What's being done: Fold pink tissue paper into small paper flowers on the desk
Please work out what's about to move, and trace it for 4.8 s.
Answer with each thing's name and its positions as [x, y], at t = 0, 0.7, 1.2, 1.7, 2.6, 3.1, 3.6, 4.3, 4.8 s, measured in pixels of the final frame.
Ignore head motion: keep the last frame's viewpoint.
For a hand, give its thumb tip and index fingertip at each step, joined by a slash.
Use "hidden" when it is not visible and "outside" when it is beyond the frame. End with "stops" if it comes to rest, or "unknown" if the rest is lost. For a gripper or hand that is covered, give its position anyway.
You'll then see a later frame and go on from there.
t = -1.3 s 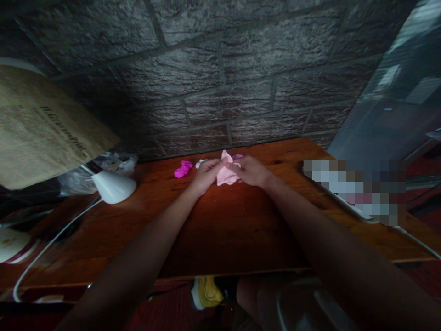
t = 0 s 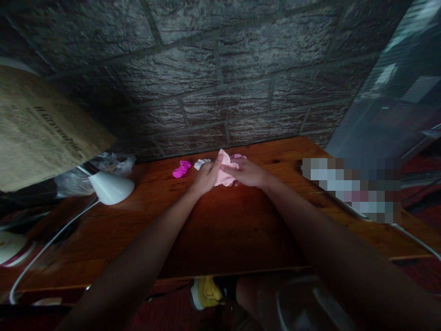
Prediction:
large pale pink crumpled piece: [225, 170] [220, 167] [223, 167] [222, 166] [238, 135] [226, 161] [222, 166] [221, 170] [220, 176]
small pale pink piece: hidden hidden hidden hidden [204, 158] [213, 155] [201, 157] [205, 159] [209, 160]
left hand: [225, 157]/[222, 175] [217, 150]/[220, 163] [218, 151]/[220, 153] [219, 152]/[216, 157] [201, 149]/[204, 154] [214, 149]/[219, 155] [211, 146]/[206, 157] [212, 149]/[216, 154] [201, 143]/[209, 162]
right hand: [218, 167]/[223, 179] [220, 170]/[224, 176] [222, 166]/[225, 171] [221, 161]/[222, 164] [241, 130]/[241, 132] [226, 156]/[227, 154] [224, 163]/[221, 160] [223, 168]/[220, 163] [226, 178]/[215, 183]

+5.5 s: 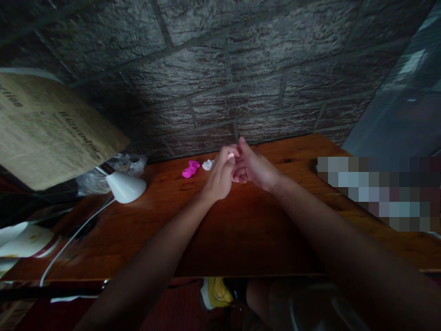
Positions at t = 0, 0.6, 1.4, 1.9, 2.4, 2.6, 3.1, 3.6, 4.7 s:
small pale pink piece: [231, 156] [233, 156] [239, 167] [237, 163] [236, 160] [229, 157] [235, 160] [238, 168] [238, 163]
left hand: [232, 153]/[238, 157] [240, 156]/[240, 147] [238, 157]/[250, 156] [245, 160]/[244, 156] [247, 160]/[244, 156] [240, 155]/[240, 158] [238, 160]/[239, 172] [245, 173]/[243, 171] [243, 160]/[245, 170]
right hand: [235, 135]/[226, 168] [235, 140]/[234, 155] [228, 142]/[237, 171] [229, 144]/[236, 161] unknown

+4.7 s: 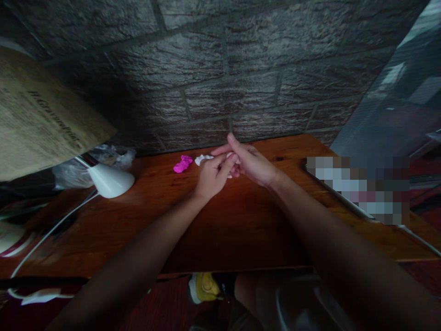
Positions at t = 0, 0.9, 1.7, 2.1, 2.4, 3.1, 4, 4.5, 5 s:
small pale pink piece: [232, 158] hidden [246, 151] [247, 151] [247, 151] hidden hidden [236, 156] [234, 153]
left hand: [236, 156]/[238, 166] [225, 148]/[239, 154] [225, 150]/[240, 153] [232, 152]/[240, 153] [241, 157]/[239, 147] [244, 165]/[251, 153] [242, 163]/[244, 161] [232, 152]/[236, 146] [241, 162]/[236, 146]
right hand: [225, 134]/[213, 156] [262, 116]/[248, 137] [239, 127]/[238, 123] [270, 113]/[237, 130] [260, 117]/[236, 129] unknown

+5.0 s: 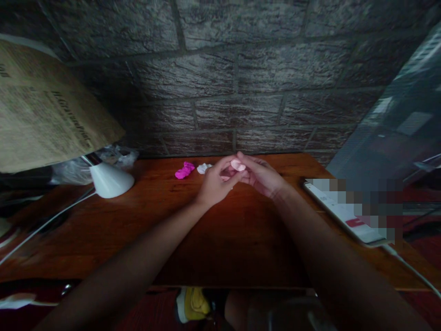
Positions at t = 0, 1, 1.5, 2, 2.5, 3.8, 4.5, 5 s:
small pale pink piece: [238, 165] [233, 166] [228, 163] [231, 161] [231, 163] [232, 163] [234, 158] [234, 157]
left hand: [244, 175]/[240, 159] [232, 158]/[235, 168] [229, 156]/[231, 168] [226, 155]/[229, 170] [226, 156]/[227, 171] [230, 157]/[229, 160] [234, 162]/[227, 153] [230, 155]/[229, 158]
right hand: [237, 155]/[231, 161] [232, 164]/[231, 157] [229, 164]/[227, 159] [226, 164]/[229, 173] [225, 167]/[229, 177] [232, 157]/[230, 160] [238, 154]/[235, 152] [237, 153]/[236, 152]

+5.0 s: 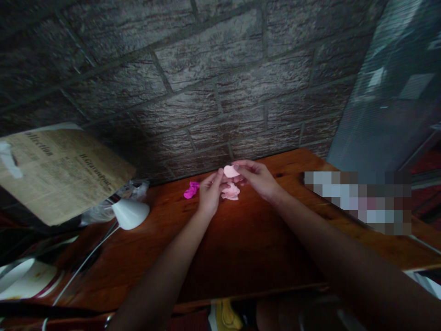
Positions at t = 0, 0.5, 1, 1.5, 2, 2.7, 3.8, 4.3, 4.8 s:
left hand: [226, 171]/[227, 172] [223, 165]/[227, 175] [222, 167]/[227, 174] [227, 171]/[229, 181] [229, 173]/[232, 182] [231, 174]/[234, 185] [228, 172]/[230, 183] [218, 163]/[224, 173] [222, 166]/[226, 173]
right hand: [232, 168]/[231, 166] [232, 168]/[230, 165] [230, 170]/[229, 167] [231, 169]/[230, 167] [231, 168]/[230, 166] [233, 165]/[230, 172] [228, 170]/[231, 180] [228, 169]/[232, 175] [228, 172]/[227, 167]

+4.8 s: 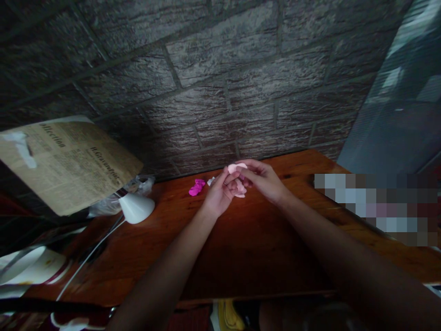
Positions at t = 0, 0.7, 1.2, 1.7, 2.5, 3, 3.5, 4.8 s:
left hand: [229, 164]/[233, 171] [231, 165]/[233, 173] [230, 166]/[230, 183] [235, 170]/[234, 178] [231, 168]/[230, 181] [234, 170]/[233, 171] [235, 171]/[234, 177] [238, 173]/[237, 178]

